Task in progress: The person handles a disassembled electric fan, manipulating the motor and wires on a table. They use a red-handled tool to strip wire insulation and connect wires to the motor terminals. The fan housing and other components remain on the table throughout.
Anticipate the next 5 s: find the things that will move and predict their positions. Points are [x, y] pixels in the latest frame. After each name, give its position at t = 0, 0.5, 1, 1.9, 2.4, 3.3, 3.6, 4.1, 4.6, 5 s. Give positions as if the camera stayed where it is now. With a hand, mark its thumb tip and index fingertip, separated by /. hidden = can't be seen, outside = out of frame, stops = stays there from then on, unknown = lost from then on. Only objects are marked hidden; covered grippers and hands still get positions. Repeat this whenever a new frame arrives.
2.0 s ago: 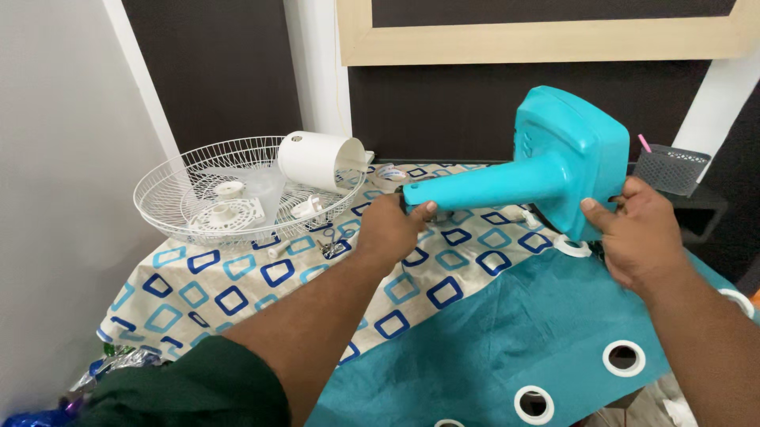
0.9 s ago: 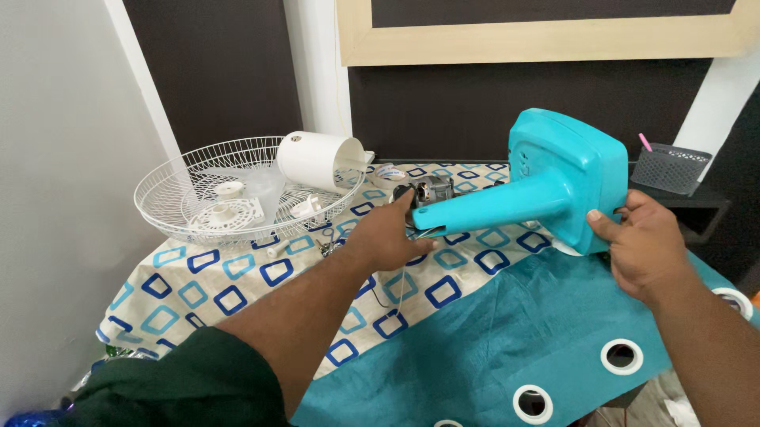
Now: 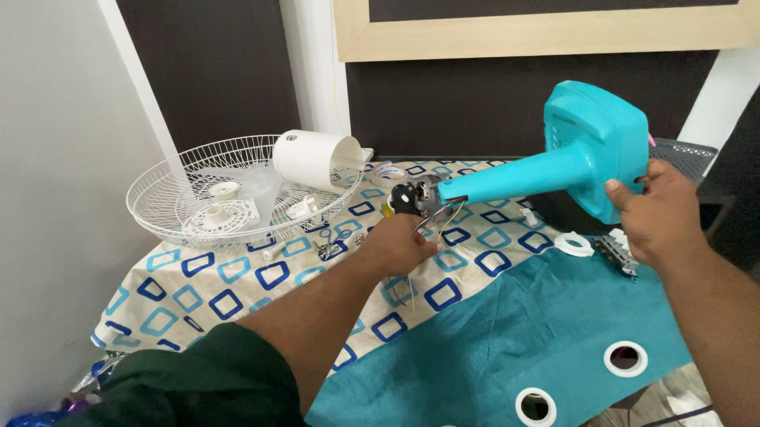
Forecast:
teal fan stand with base: [576, 161] [596, 171] [590, 170] [588, 179] stops
bunch of thin fan wires: [430, 223] [455, 223] [455, 233] [443, 252] [438, 250] [436, 256] stops
left hand: [436, 246]/[427, 240] [460, 236]/[460, 213] [470, 242]/[459, 215] [437, 284]/[407, 276] [424, 305]/[409, 297] [415, 286]/[417, 278] [418, 289]/[417, 284] [411, 291]/[409, 280] [413, 265]/[412, 262] [432, 248]/[434, 243]
right hand: [609, 184]/[618, 171] [630, 196]/[639, 186] [622, 207]/[641, 191] [496, 247]/[499, 238] [481, 255]/[478, 248] [452, 287]/[461, 284] [432, 302]/[442, 308] [447, 304]/[452, 314] [446, 309]/[450, 316] [439, 312]/[445, 315]

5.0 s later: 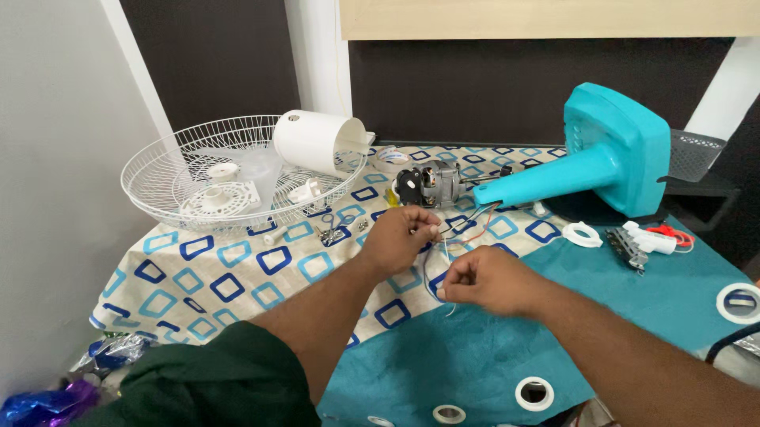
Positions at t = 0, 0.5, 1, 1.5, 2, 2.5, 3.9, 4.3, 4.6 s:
red-handled scissors: [669, 234] [669, 234] [669, 234] [669, 234] [669, 234] [669, 234] [712, 185] [512, 258] [507, 261]
left hand: [438, 230]/[440, 225] [441, 239]/[443, 239] [439, 239]/[441, 239] [443, 241]/[441, 243] [441, 236]/[442, 238] [436, 235]/[440, 232] [433, 235]/[438, 224] [421, 220]/[426, 215] [415, 214]/[419, 211]
right hand: [445, 295]/[449, 298] [449, 242]/[451, 232] [458, 232]/[455, 234] [456, 237]/[455, 235] [520, 212]/[530, 201] [718, 231]/[723, 229] [702, 210]/[718, 197] [525, 269]/[511, 252] [531, 257]/[510, 251]

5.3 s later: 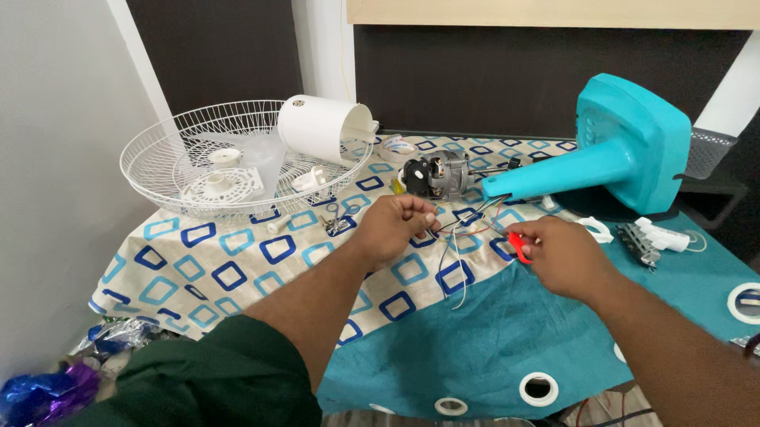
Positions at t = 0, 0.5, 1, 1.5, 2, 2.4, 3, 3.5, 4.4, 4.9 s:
red-handled scissors: [514, 242] [476, 239] [458, 228] [453, 236] [453, 240] stops
right hand: [524, 247]/[508, 227] [468, 240]/[467, 245] [451, 215]/[450, 242] [443, 234]/[444, 247] [444, 246]/[447, 253] [441, 247]/[448, 251] [441, 252]/[450, 253] stops

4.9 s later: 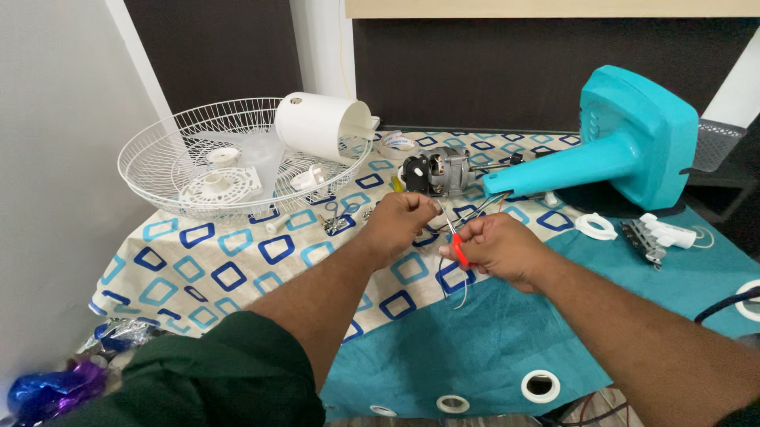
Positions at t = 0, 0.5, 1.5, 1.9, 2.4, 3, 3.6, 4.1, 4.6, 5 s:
red-handled scissors: [456, 242] [454, 239] [456, 241] [453, 239] [453, 238] [457, 242] [456, 242] [460, 242] [471, 237] [469, 241]
right hand: [443, 252]/[454, 254] [442, 247]/[455, 253] [440, 249]/[460, 258] [436, 242]/[458, 256] [437, 239]/[458, 254] [441, 240]/[463, 257] [443, 242]/[462, 256] [443, 248]/[463, 258] [454, 238]/[471, 253] [451, 241]/[469, 257]

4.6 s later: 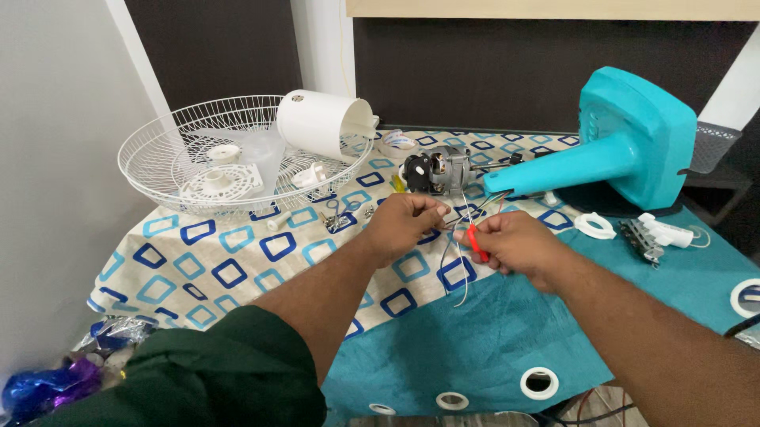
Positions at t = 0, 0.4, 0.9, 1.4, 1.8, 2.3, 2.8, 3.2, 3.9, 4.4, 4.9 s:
red-handled scissors: [474, 236] [471, 240] [467, 244] [469, 243] [467, 243] [461, 246] [460, 246] [459, 244] stops
right hand: [456, 237]/[473, 252] [453, 240]/[472, 256] [452, 246]/[477, 262] [451, 245]/[468, 262] [451, 247]/[464, 261] [444, 251]/[461, 263] [443, 250]/[462, 262] [440, 249]/[462, 260] [442, 241]/[458, 257] stops

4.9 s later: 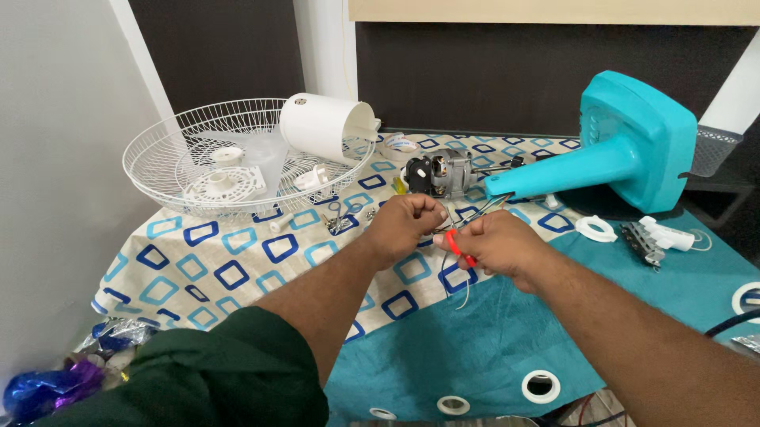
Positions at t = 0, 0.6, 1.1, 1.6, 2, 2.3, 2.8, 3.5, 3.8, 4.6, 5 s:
left hand: [445, 215]/[446, 220] [443, 215]/[444, 220] [443, 217]/[445, 220] [444, 215]/[445, 222] [443, 216]/[444, 221] [446, 218]/[445, 222] [436, 208]/[433, 210] [442, 216]/[443, 218] stops
right hand: [439, 242]/[455, 257] [437, 241]/[455, 258] [438, 241]/[454, 257] [449, 227]/[456, 249] [447, 234]/[462, 256] [446, 232]/[457, 257] [446, 226]/[462, 251] [439, 237]/[457, 258] stops

